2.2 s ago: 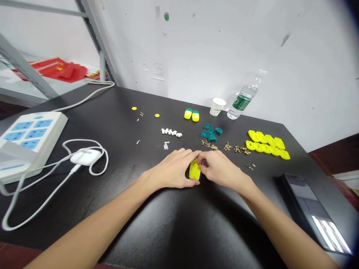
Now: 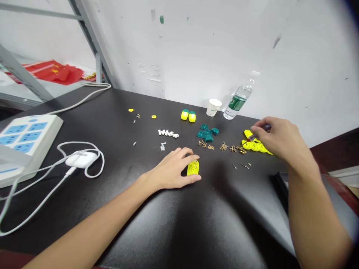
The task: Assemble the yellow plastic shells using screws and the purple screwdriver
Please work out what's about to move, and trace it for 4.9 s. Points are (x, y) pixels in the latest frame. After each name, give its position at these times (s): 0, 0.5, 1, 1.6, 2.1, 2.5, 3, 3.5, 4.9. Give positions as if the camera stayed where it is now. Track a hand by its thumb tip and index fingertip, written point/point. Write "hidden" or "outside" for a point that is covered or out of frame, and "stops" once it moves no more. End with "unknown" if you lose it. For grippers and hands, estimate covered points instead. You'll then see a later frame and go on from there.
purple screwdriver: (255, 135) (220, 148) (234, 150) hidden hidden hidden hidden hidden hidden
left hand: (200, 178)/(200, 159) (202, 172)/(204, 162) (200, 167)/(202, 166) (194, 161)/(192, 164) (195, 184)/(198, 145) (198, 186)/(200, 145) (198, 183)/(200, 145) (197, 183)/(200, 145) (199, 184)/(204, 155)
right hand: (253, 129)/(254, 133) (221, 135)/(221, 137) (225, 134)/(221, 133) (200, 159)/(196, 165) (200, 165)/(199, 170) (197, 165)/(199, 170) (200, 166)/(196, 169) (202, 167)/(198, 171) (217, 146)/(214, 146)

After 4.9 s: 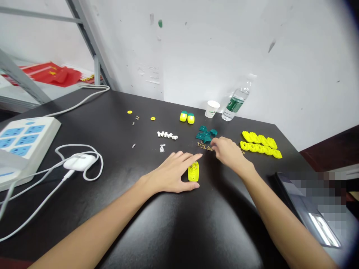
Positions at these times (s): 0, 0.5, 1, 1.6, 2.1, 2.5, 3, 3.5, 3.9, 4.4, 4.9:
purple screwdriver: hidden hidden hidden (226, 185) hidden hidden hidden hidden (238, 172) stops
left hand: (198, 186)/(203, 156) (198, 185)/(203, 156) (199, 185)/(202, 155) (193, 157)/(194, 160) (194, 162)/(192, 165) (187, 168)/(198, 154) (192, 180)/(204, 152) (194, 176)/(201, 150) stops
right hand: (216, 147)/(212, 148) (214, 148)/(213, 150) (219, 151)/(214, 148) (196, 154)/(196, 159) (199, 157)/(194, 161) (204, 152)/(202, 157) (205, 163)/(206, 170) (201, 163)/(199, 165) stops

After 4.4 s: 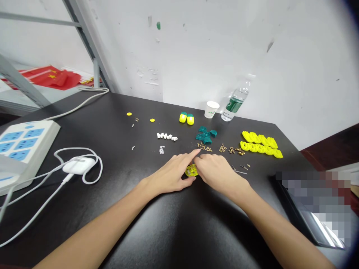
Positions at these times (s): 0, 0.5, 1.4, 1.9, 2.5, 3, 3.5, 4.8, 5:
left hand: (194, 178)/(201, 151) (193, 177)/(201, 151) (188, 175)/(201, 151) (188, 176)/(202, 153) (187, 174)/(200, 156) (197, 183)/(199, 148) (196, 182)/(201, 148) (193, 176)/(192, 172) (192, 176)/(192, 173)
right hand: (202, 166)/(198, 166) (200, 165)/(197, 166) (205, 166)/(204, 170) (202, 169)/(203, 172) (204, 166)/(207, 171) (200, 168)/(193, 163) (199, 169)/(194, 164) (203, 166)/(196, 166) (203, 167)/(197, 167)

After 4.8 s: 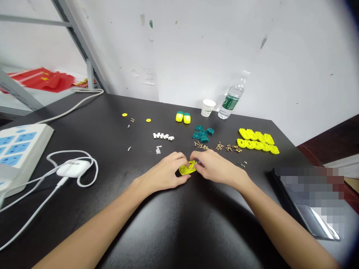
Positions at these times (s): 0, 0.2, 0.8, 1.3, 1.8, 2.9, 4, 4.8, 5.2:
purple screwdriver: hidden hidden (229, 137) (222, 144) (220, 146) (240, 136) (221, 141) (207, 146) (208, 146)
left hand: (189, 175)/(188, 171) (189, 175)/(188, 172) (189, 176)/(191, 171) (189, 176)/(192, 170) (190, 176)/(192, 171) (189, 176)/(192, 169) (195, 168)/(194, 158) (192, 164)/(193, 165) (196, 174)/(194, 155)
right hand: (200, 165)/(193, 165) (199, 165)/(193, 166) (226, 124)/(223, 123) (219, 137)/(219, 139) (218, 140)/(218, 145) (238, 136)/(238, 136) (219, 137)/(221, 136) (206, 144)/(208, 144) (207, 145)/(208, 143)

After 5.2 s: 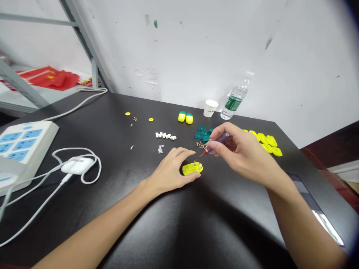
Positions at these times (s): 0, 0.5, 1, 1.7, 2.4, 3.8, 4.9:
purple screwdriver: (211, 146) (209, 153) (207, 153) (206, 155) stops
left hand: (198, 174)/(197, 155) (195, 177)/(193, 171) stops
right hand: (211, 145)/(212, 143) (208, 151)/(207, 150) (206, 152)/(206, 151) (203, 154)/(205, 155) (200, 157)/(202, 156) (201, 160)/(205, 162) (204, 162)/(199, 158)

